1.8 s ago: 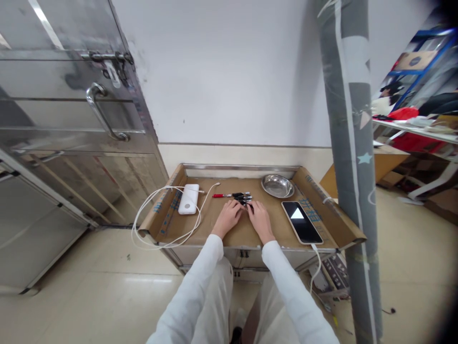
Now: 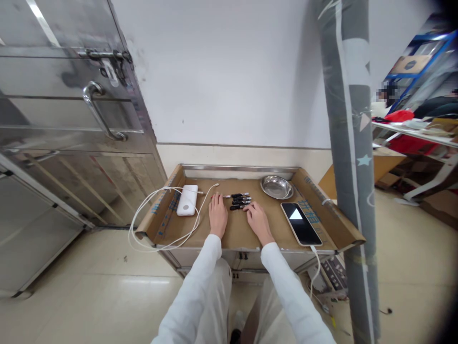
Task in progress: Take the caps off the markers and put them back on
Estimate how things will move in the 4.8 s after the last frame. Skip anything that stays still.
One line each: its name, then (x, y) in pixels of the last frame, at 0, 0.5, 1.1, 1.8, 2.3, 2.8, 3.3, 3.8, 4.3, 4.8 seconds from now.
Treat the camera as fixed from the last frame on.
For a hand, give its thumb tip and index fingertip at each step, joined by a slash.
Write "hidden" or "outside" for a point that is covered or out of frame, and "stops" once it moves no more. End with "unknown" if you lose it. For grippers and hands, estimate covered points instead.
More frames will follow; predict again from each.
red marker: (223, 197) (230, 198) (241, 204) (240, 202) (240, 202) (241, 210) stops
left hand: (222, 205)/(225, 195) (229, 202)/(230, 200) (241, 209)/(241, 200) (232, 204)/(233, 197) (232, 204)/(234, 201) (237, 208)/(241, 206) (240, 211)/(244, 212) (236, 212)/(241, 214) (240, 214)/(241, 214) (240, 214)/(241, 213)
right hand: (250, 210)/(244, 211) (251, 207)/(246, 198) (246, 209)/(240, 203) (245, 208)/(241, 202) (250, 205)/(245, 201) stops

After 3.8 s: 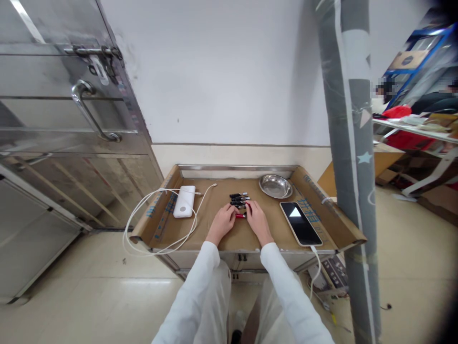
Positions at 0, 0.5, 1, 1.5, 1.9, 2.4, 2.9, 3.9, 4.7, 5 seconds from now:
left hand: (234, 213)/(239, 214) (239, 215)/(239, 214) (239, 215)/(239, 214) (238, 214)/(239, 213) (238, 213)/(239, 213) (238, 211)/(239, 208) (235, 208)/(236, 208) (238, 216)/(239, 216) (238, 219)/(240, 217) (242, 224)/(244, 223)
right hand: (248, 205)/(244, 203) (248, 206)/(243, 203) (247, 206)/(243, 203) (246, 206)/(242, 204) (245, 207)/(240, 204) (242, 210)/(236, 203) (242, 210)/(236, 202) (246, 211)/(242, 209) (247, 217)/(242, 214) (249, 217)/(246, 215)

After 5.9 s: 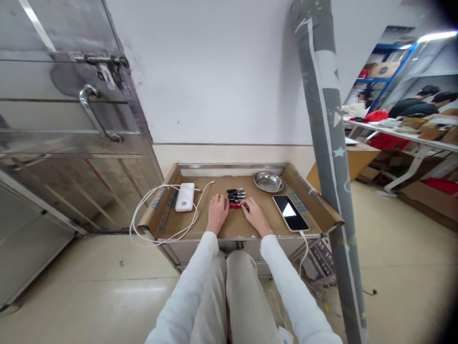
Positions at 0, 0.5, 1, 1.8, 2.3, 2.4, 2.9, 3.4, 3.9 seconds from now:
left hand: (226, 201)/(227, 201) (215, 204)/(215, 202) (216, 204)/(215, 201) (227, 206)/(230, 205) (233, 209)/(234, 208) (233, 209)/(235, 209) (231, 208)/(233, 209) (232, 198)/(234, 196) (234, 198)/(236, 194)
right hand: (244, 205)/(240, 204) (252, 205)/(249, 201) (251, 204)/(249, 202) (250, 205)/(245, 203) (242, 209)/(240, 207) (241, 209)/(240, 208) (245, 200)/(244, 200) (248, 196)/(246, 195) (243, 198)/(240, 197)

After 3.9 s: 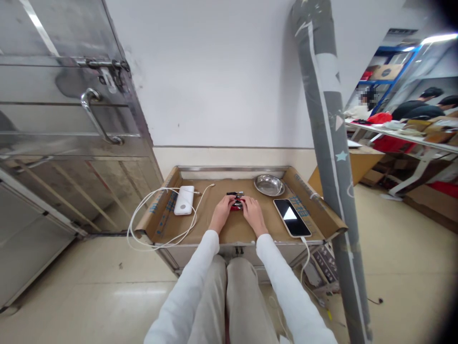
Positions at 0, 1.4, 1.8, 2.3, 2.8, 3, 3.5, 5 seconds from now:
red marker: (237, 208) (237, 208) (237, 208) (237, 208) (237, 208) (237, 208) (237, 208) (231, 199)
right hand: (243, 202)/(240, 201) (245, 201)/(242, 199) (245, 201)/(242, 197) (246, 201)/(242, 200) (245, 201)/(241, 199) (244, 199)/(241, 197) (240, 198)/(237, 196) (238, 205)/(235, 193)

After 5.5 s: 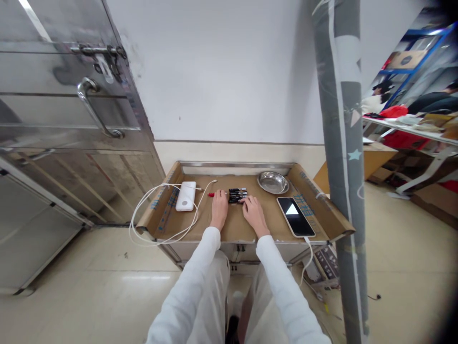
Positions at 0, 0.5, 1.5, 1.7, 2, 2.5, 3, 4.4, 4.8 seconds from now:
black marker: (238, 202) (237, 201) (238, 203) (238, 199) (230, 198) (218, 196) stops
left hand: (225, 196)/(228, 195) (235, 205)/(236, 204) (240, 207)/(240, 205) (238, 203)/(238, 201) (233, 199)/(233, 197) (221, 198)/(223, 196) (221, 198)/(223, 191) (238, 202)/(240, 200) (238, 203)/(242, 200)
right hand: (246, 204)/(241, 203) (243, 204)/(241, 204) (251, 198)/(247, 196) (248, 200)/(244, 198) (240, 204)/(238, 190) (246, 203)/(240, 198) (247, 203)/(242, 201) stops

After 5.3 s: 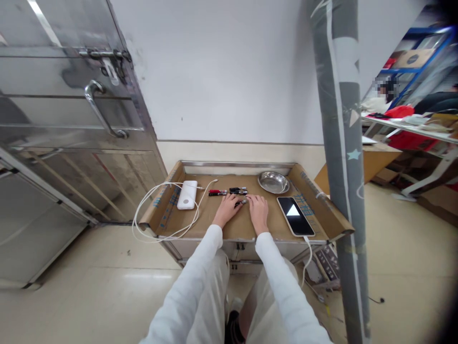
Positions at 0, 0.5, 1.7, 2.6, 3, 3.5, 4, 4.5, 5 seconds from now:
black marker: (239, 202) (235, 197) (216, 198) stops
black marker: (239, 192) (239, 192) (239, 192) (238, 194) (239, 196) (240, 203) (230, 198) (216, 198) (216, 200)
left hand: (241, 204)/(241, 202) (238, 200)/(239, 197) (232, 198)/(233, 196) (235, 199)/(235, 199) (237, 200)/(238, 200) (243, 205)/(243, 203) (232, 200)/(232, 198) (221, 202)/(222, 197) (237, 200)/(242, 199)
right hand: (249, 198)/(247, 197) (245, 201)/(241, 193) (246, 201)/(240, 194) (244, 200)/(243, 200) (242, 200)/(239, 200) (251, 196)/(249, 195) (240, 203)/(235, 192) (241, 196)/(238, 192) (247, 196)/(244, 193)

